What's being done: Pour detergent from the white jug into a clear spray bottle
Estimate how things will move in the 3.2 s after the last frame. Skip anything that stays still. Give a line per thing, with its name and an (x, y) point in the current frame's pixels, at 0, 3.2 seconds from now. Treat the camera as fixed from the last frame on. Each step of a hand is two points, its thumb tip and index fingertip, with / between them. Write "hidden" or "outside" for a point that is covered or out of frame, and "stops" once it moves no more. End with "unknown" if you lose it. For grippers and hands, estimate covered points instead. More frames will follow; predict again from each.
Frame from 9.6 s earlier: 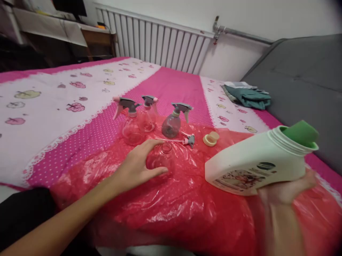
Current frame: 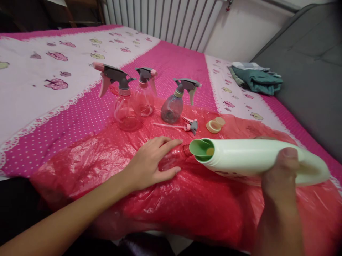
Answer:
white detergent jug with green spout: (262, 159) (254, 157)
right hand: (291, 147)/(253, 146) (289, 146)/(259, 153)

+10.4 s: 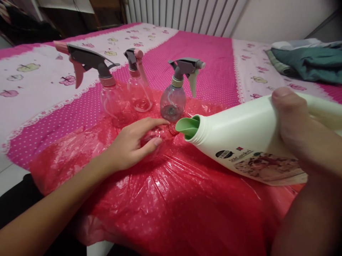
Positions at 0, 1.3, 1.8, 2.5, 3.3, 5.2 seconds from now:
left hand: (163, 138)/(169, 125) (159, 139)/(167, 125) (157, 138)/(166, 124) (157, 138)/(166, 124) (155, 139)/(164, 125) (160, 145)/(167, 129)
right hand: (276, 93)/(271, 119) (269, 95)/(249, 128) unknown

